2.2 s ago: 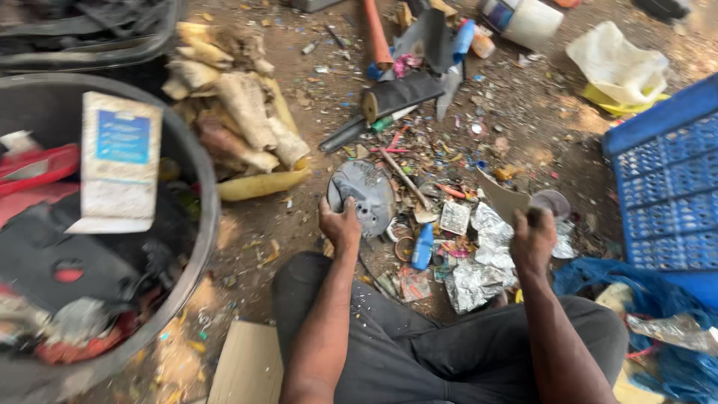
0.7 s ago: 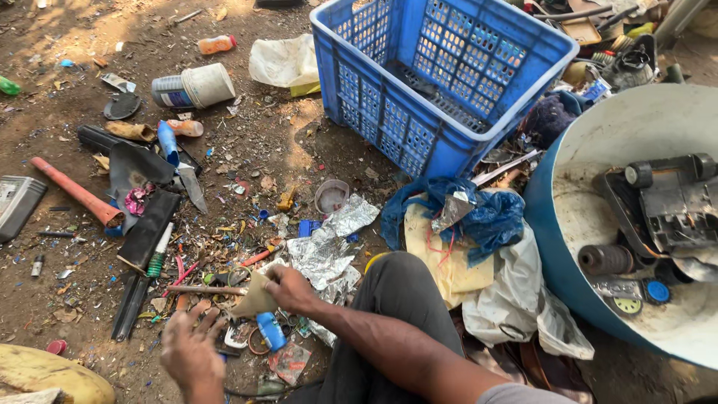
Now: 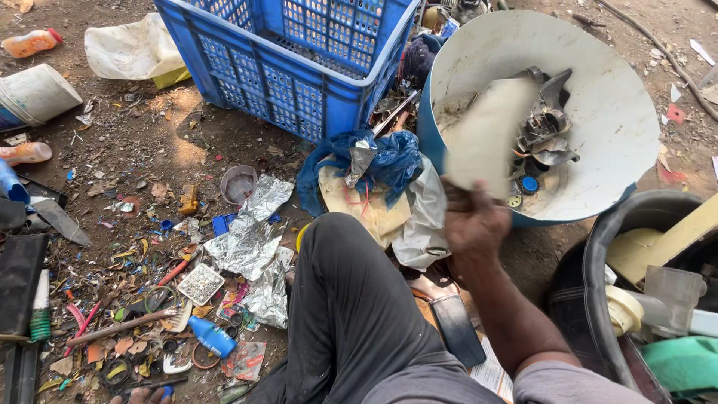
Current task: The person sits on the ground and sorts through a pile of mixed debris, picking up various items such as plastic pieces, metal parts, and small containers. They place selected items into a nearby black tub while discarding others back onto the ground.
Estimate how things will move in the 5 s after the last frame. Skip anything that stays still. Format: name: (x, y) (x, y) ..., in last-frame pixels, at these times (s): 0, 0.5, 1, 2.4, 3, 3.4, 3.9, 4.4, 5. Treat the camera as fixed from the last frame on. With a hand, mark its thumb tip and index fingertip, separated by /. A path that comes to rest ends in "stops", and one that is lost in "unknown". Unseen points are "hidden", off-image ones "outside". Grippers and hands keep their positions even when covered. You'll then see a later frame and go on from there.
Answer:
large crumpled foil sheet: (249, 228) (249, 228) (253, 183) (401, 151) stops
crumpled foil piece: (269, 294) (269, 294) (269, 294) (262, 226) (421, 203) stops
black tablet case: (19, 283) (19, 283) (19, 283) (19, 283) (19, 283) (19, 283) (49, 291) (186, 172) (221, 226)
tan cardboard ring: (28, 302) (28, 302) (28, 302) (28, 302) (28, 302) (28, 302) (21, 334) (29, 337) (29, 337)
left hand: (131, 352)/(114, 357) (148, 372)/(129, 373) (180, 356)/(160, 354) (187, 348)/(173, 345) (165, 354)/(155, 349) (157, 357)/(156, 354) (158, 353)/(165, 349) (143, 354)/(145, 351) (255, 334)/(239, 319)
right hand: (482, 182)/(483, 160) (234, 205)/(231, 193) (271, 173)/(271, 175) (291, 207)/(292, 207) (370, 156)/(375, 159) (121, 254)/(102, 264) (65, 270)/(76, 270) (218, 186)/(223, 169) (231, 227)/(230, 211)

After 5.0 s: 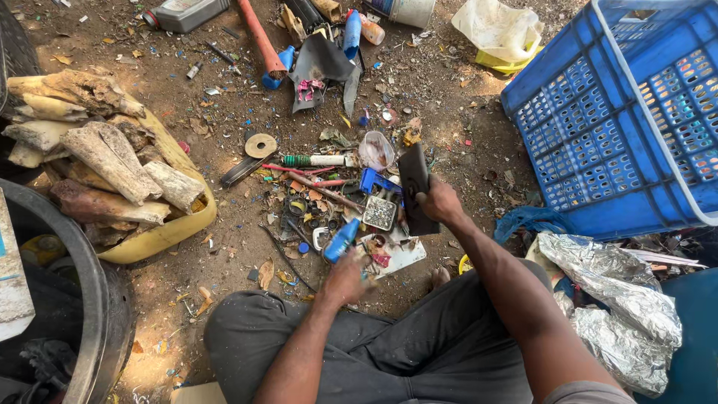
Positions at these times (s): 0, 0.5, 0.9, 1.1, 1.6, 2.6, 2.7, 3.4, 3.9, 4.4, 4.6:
black tablet case: (417, 189) (368, 288) (345, 286) (331, 225) (404, 205) (420, 207) stops
thin black wire: (287, 258) (287, 258) (287, 258) (287, 258) (287, 258) (370, 261) (367, 238) (385, 276) hidden hidden hidden
clear plastic cup: (376, 150) (376, 150) (376, 150) (376, 150) (376, 150) (376, 150) (376, 150) (376, 150) (376, 150) (368, 147) (337, 161)
left hand: (372, 284)/(368, 261) (266, 230)/(267, 227) (237, 235)/(233, 232) (263, 230)/(264, 225) (328, 267)/(326, 274) (360, 242)/(366, 246) (348, 233)/(351, 235) (250, 230)/(245, 230) (277, 223)/(281, 228) (294, 222)/(288, 219) (295, 214)/(286, 210)
right hand: (422, 195)/(430, 183) (381, 269)/(377, 266) (356, 268)/(356, 265) (349, 228)/(353, 219) (427, 200)/(440, 180) (375, 267)/(370, 262) (387, 263)/(388, 252) (482, 257)/(467, 250) (449, 193)/(449, 190) (357, 158)/(381, 124) (335, 190)/(349, 144)

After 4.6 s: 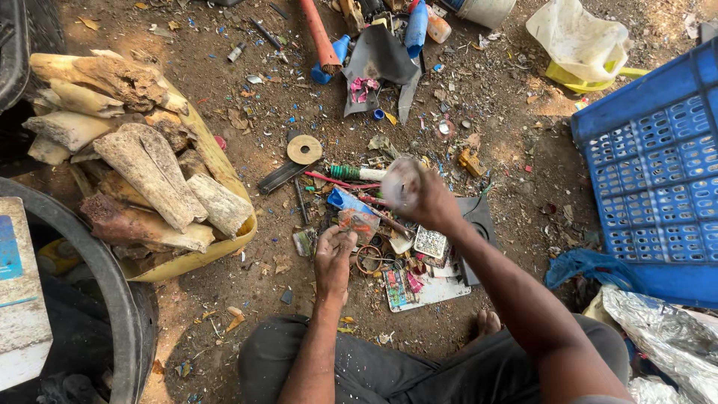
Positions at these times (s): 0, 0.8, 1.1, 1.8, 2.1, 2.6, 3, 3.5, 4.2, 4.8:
clear plastic cup: (401, 184) (278, 255) (302, 251) (297, 244) (297, 250) (278, 253) (293, 250) (343, 246) (332, 243) (339, 249)
small blue bottle: (346, 201) (311, 215) (339, 205) (332, 216) (317, 241) (290, 263) (294, 265) (340, 260) (330, 256) (344, 261)
white tube with green ribbed end: (357, 173) (357, 173) (357, 173) (357, 173) (357, 173) (357, 173) (357, 173) (357, 173) (357, 173) (338, 213)
small yellow-brown plastic piece: (470, 163) (470, 163) (470, 163) (470, 163) (470, 163) (470, 163) (470, 163) (470, 163) (386, 176) (370, 226)
left hand: (351, 237)/(338, 228) (276, 250)/(248, 254) (290, 242)/(274, 238) (272, 241)/(270, 233) (278, 241)/(273, 234) (273, 241)/(257, 237) (275, 240)/(276, 231) (328, 233)/(328, 222) (319, 232)/(316, 225) (329, 232)/(327, 224)
right hand: (394, 215)/(413, 166) (319, 246)/(311, 225) (336, 229)/(326, 217) (335, 237)/(329, 216) (345, 275)/(324, 227) (336, 246)/(326, 217) (332, 252)/(332, 235) (410, 205)/(412, 195) (394, 187)/(399, 175) (376, 245)/(386, 227)

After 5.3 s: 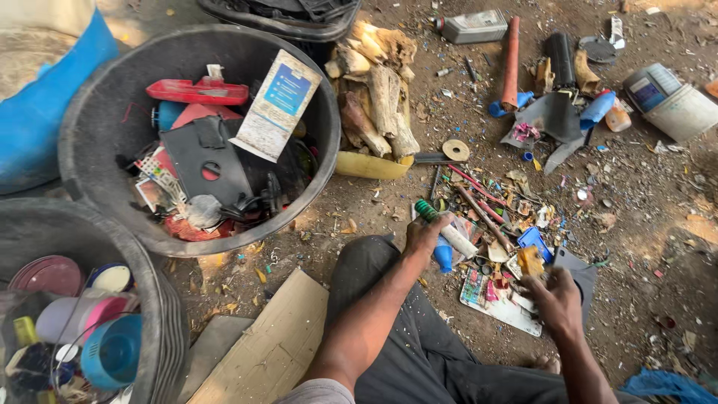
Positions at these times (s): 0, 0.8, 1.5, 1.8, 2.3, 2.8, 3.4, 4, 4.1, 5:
small yellow-brown plastic piece: (531, 261) (527, 286) (432, 218) (432, 216) (459, 242) hidden hidden hidden hidden hidden
brown rod: (482, 215) (482, 215) (481, 217) (487, 207) (464, 248) hidden hidden hidden hidden hidden
white square plastic box: (529, 271) (529, 271) (529, 271) (529, 271) (529, 271) (527, 266) (501, 276) (471, 264) stops
left hand: (448, 217)/(444, 215) (250, 38)/(242, 37) (440, 228)/(433, 220) (438, 220)/(431, 212) (472, 243)/(468, 240) (358, 209)/(348, 198) (484, 259)/(478, 256) (471, 252)/(468, 246) stops
right hand: (528, 280)/(544, 275) (514, 290)/(536, 289) (478, 251)/(482, 236) (504, 241)/(507, 238) (462, 285)/(466, 276) (525, 281)/(540, 265) (536, 284)/(536, 276) (521, 268)/(528, 268) (523, 267)/(533, 270) (534, 243)/(536, 239)

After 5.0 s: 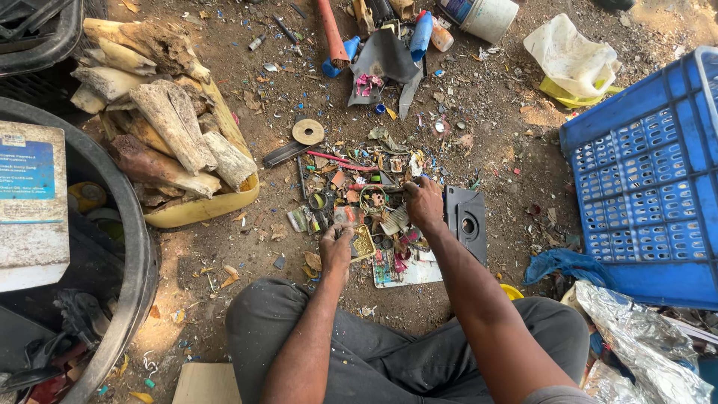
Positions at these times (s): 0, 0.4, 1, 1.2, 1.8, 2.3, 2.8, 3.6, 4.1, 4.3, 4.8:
white square plastic box: (360, 244) (366, 246) (368, 240) (375, 238) hidden hidden hidden outside outside outside outside
blue plastic bracket: (417, 188) (417, 188) (459, 180) (420, 212) (359, 239) (368, 244) (364, 248) outside outside outside outside
dark transparent plastic casing: hidden hidden hidden hidden (429, 234) (399, 222) (404, 228) (383, 240) (379, 231) (382, 230) (356, 241)
left hand: (351, 228)/(351, 224) (359, 230)/(353, 223) (356, 222)/(354, 218) (359, 219)/(361, 213) (367, 229)/(364, 216) (365, 218)/(367, 217) (365, 224)/(366, 226) outside outside outside outside/(11, 316)
right hand: (404, 191)/(404, 185) (399, 208)/(406, 196) (458, 176)/(469, 162) (434, 191)/(436, 182) (433, 217)/(437, 217) (403, 236)/(409, 220) (403, 238)/(408, 226) (391, 236)/(391, 223) (386, 230)/(383, 227) (389, 229)/(388, 228) (365, 251)/(359, 235)

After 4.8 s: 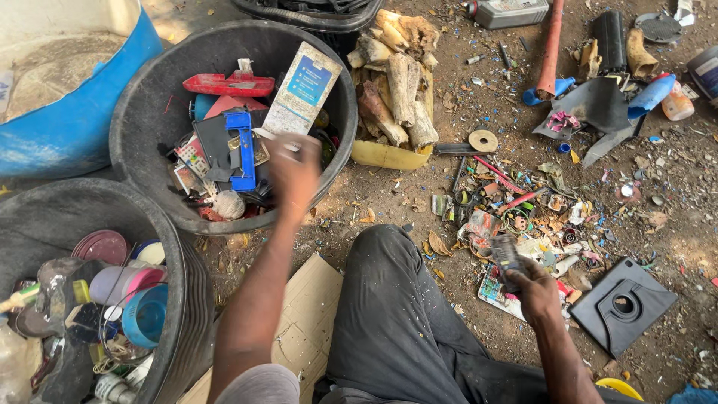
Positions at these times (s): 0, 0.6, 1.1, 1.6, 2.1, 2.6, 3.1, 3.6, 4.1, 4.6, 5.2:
dark transparent plastic casing: (507, 260) (482, 272) (486, 271) (396, 210) hidden hidden hidden hidden hidden hidden hidden
clear packet with orange print: (479, 230) (479, 230) (479, 230) (479, 230) (479, 230) (479, 230) (500, 241) hidden hidden hidden hidden
white plastic scrap: hidden (566, 296) (566, 296) (566, 296) (566, 296) (566, 296) (566, 296) (582, 309) (549, 294) (510, 248) (503, 226)
long cream plastic piece: hidden hidden hidden hidden hidden hidden hidden hidden hidden (582, 256) (479, 242)
left hand: (318, 150)/(317, 156) (468, 248)/(472, 256) (478, 253)/(480, 256) (376, 213)/(376, 208) (304, 213)/(308, 212) (466, 219)/(458, 215) (479, 232)/(466, 224) (505, 247)/(494, 237) (526, 295)/(521, 290) (497, 256)/(492, 251) (491, 240)/(486, 231)
right hand: (512, 273)/(513, 259) (507, 274)/(500, 268) (506, 271)/(502, 264) (507, 266)/(510, 254) (513, 260)/(514, 253) (616, 303)/(616, 300) (511, 256)/(514, 262) (582, 327)/(601, 322) (555, 310)/(554, 301) (595, 274)/(599, 260) (576, 303)/(586, 303)

